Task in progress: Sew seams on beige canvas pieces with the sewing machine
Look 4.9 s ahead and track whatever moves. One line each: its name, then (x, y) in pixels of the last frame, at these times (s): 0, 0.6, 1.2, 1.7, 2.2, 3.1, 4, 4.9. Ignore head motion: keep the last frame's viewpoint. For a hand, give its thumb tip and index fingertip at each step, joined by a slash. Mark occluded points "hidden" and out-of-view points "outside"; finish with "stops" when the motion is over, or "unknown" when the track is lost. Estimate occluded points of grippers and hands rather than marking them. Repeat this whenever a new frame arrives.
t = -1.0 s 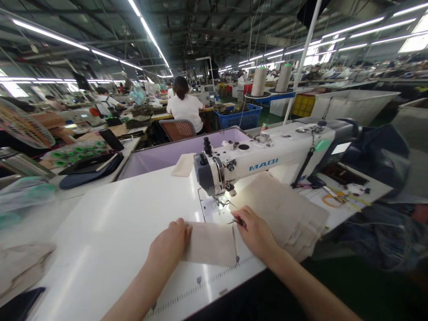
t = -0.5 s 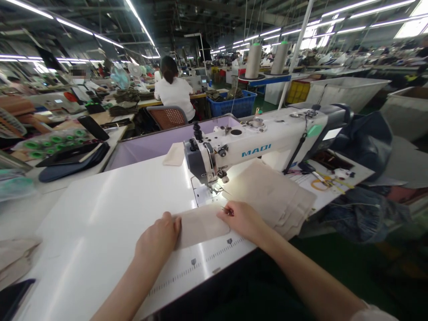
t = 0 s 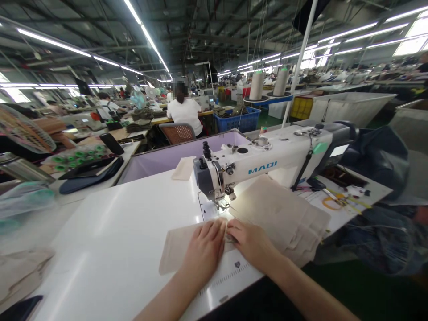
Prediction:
folded beige canvas piece: (191, 247) (187, 231) (188, 231) (190, 229) (190, 217) (186, 208) (223, 261) (225, 257)
small metal thread snips: (231, 237) (224, 225) (225, 226) (230, 235) (225, 224) (226, 223) (227, 232) (226, 229)
left hand: (222, 239)/(229, 226) (218, 224)/(222, 211) (216, 224)/(223, 211) (218, 244)/(230, 228) (215, 226)/(222, 219) (211, 215)/(216, 207) (215, 224)/(223, 216) (217, 225)/(222, 215)
right hand: (234, 237)/(227, 236) (227, 225)/(220, 224) (227, 225)/(218, 222) (234, 232)/(225, 231) (227, 222)/(221, 222) (229, 223)/(223, 224) (230, 233)/(223, 229) (232, 232)/(223, 228)

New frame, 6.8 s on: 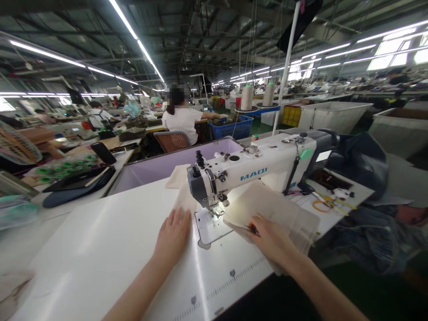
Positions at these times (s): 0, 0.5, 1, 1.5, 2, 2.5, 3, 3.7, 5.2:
beige canvas piece: (262, 214) (259, 215) (230, 251) (222, 261) (227, 262) (197, 257) (200, 258) (199, 261) (200, 266)
small metal thread snips: (251, 229) (252, 221) (246, 250) (241, 266) (266, 213) (243, 248) (240, 237) (237, 242) (234, 240)
left hand: (187, 225)/(192, 215) (217, 239)/(229, 224) (200, 269)/(214, 259) (213, 316)/(225, 279) (198, 309)/(219, 285) (167, 269)/(177, 268) (177, 268)/(175, 282) (176, 271)/(173, 280) (171, 268)/(165, 289)
right hand: (249, 231)/(250, 232) (253, 224)/(252, 227) (232, 258)/(235, 257) (229, 280)/(231, 262) (265, 214)/(257, 210) (236, 255)/(236, 261) (231, 237)/(234, 224) (228, 243)/(228, 249) (227, 240)/(226, 246)

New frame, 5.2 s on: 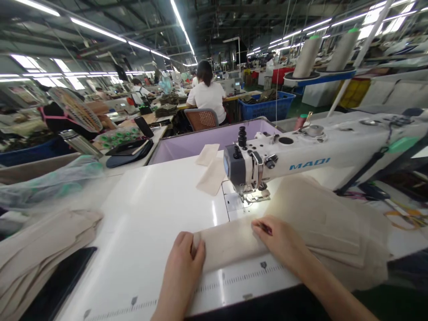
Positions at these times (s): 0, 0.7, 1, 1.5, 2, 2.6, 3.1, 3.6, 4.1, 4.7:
beige canvas piece: (228, 243) (228, 242) (231, 240) (233, 210) (232, 204) (232, 205) (234, 202) (231, 197) (228, 188) (227, 187)
small metal thread snips: (264, 228) (264, 227) (261, 230) (251, 230) (250, 229) (249, 228) (250, 228) (249, 221) (249, 215) (249, 217)
left hand: (201, 239)/(196, 254) (201, 237)/(197, 252) (198, 241)/(205, 232) (232, 202)/(231, 192) (235, 195)/(236, 187) (235, 194)/(236, 187) (238, 205)/(239, 209) (241, 221)/(250, 216) (236, 206)/(245, 202) (235, 206)/(242, 201)
right hand: (257, 226)/(254, 231) (256, 226)/(255, 232) (259, 230)/(255, 233) (252, 230)/(249, 227) (250, 230)/(246, 224) (250, 229)/(250, 228) (249, 230)/(250, 226) (251, 222)/(250, 219) (247, 217)/(249, 214) (249, 220)/(251, 218)

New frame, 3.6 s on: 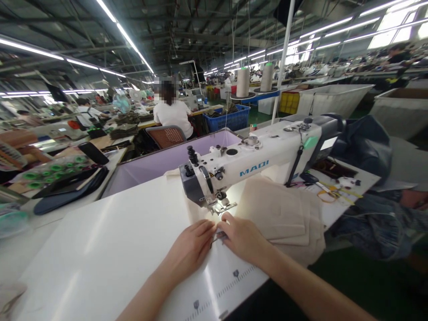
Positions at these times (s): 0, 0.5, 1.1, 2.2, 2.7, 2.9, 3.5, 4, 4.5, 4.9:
beige canvas piece: (200, 215) (196, 207) (195, 206) (186, 252) (186, 252) (186, 250) (180, 231) (180, 227) (175, 238) (189, 276)
small metal thread snips: (221, 235) (220, 228) (221, 231) (226, 240) (226, 240) (226, 239) (221, 227) (222, 229) (229, 241) (236, 242)
left hand: (212, 238)/(220, 230) (206, 224)/(215, 217) (205, 223)/(213, 215) (217, 250)/(222, 238) (218, 252)/(223, 239) (218, 249)/(222, 236) (210, 226)/(214, 219) (208, 221)/(214, 215) (207, 232)/(210, 219) (191, 243)/(200, 236)
right hand: (223, 236)/(222, 232) (219, 231)/(221, 228) (221, 234)/(223, 231) (228, 240)/(224, 240) (229, 241)/(223, 241) (228, 240)/(223, 239) (225, 228)/(219, 228) (224, 230)/(220, 230) (234, 239)/(225, 237) (238, 242)/(228, 238)

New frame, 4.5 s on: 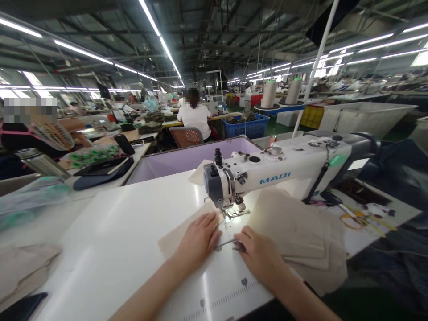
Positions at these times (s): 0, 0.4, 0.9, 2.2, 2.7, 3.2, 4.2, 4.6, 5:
beige canvas piece: (189, 232) (197, 271) (215, 245) (193, 237) (194, 238) (195, 231) (189, 230) (233, 270) (190, 231)
small metal thread snips: (239, 246) (246, 248) (247, 233) (232, 239) (234, 243) (235, 241) (233, 234) (235, 242) (234, 245)
left hand: (218, 232)/(223, 220) (202, 239)/(210, 235) (190, 240)/(184, 247) (226, 236)/(230, 221) (225, 242)/(230, 228) (226, 244)/(233, 237) (220, 227)/(224, 221) (226, 246)/(232, 238) (219, 228)/(220, 214)
right hand: (244, 245)/(235, 241) (248, 249)/(238, 243) (241, 235)/(238, 220) (237, 238)/(230, 237) (239, 245)/(232, 241) (237, 239)/(230, 238) (239, 235)/(229, 233) (241, 244)/(231, 240) (240, 248)/(230, 244)

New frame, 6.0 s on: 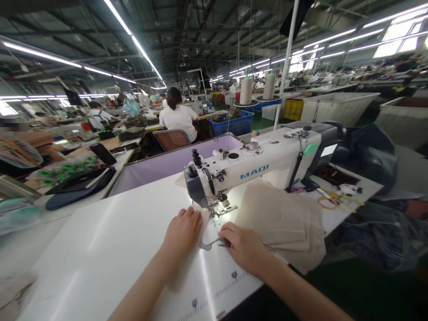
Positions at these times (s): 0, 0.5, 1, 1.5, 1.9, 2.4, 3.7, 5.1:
beige canvas piece: (185, 243) (219, 270) (219, 268) (218, 268) (219, 260) (213, 243) (180, 206) (180, 206)
beige canvas piece: hidden hidden hidden hidden hidden hidden (268, 215) (201, 248)
small metal thread snips: (224, 242) (224, 240) (224, 238) (223, 237) (228, 251) (221, 234) (269, 231) (236, 228)
left hand: (200, 220)/(201, 221) (215, 231)/(215, 225) (215, 230)/(215, 222) (215, 230)/(215, 222) (221, 262)/(226, 246) (216, 244)/(219, 239) (229, 235)/(235, 230) (180, 258)/(179, 268)
right hand: (229, 244)/(219, 240) (228, 241)/(221, 237) (228, 239)/(219, 234) (227, 238)/(219, 235) (233, 248)/(225, 249) (225, 235)/(220, 236) (267, 233)/(261, 237) (228, 229)/(232, 215)

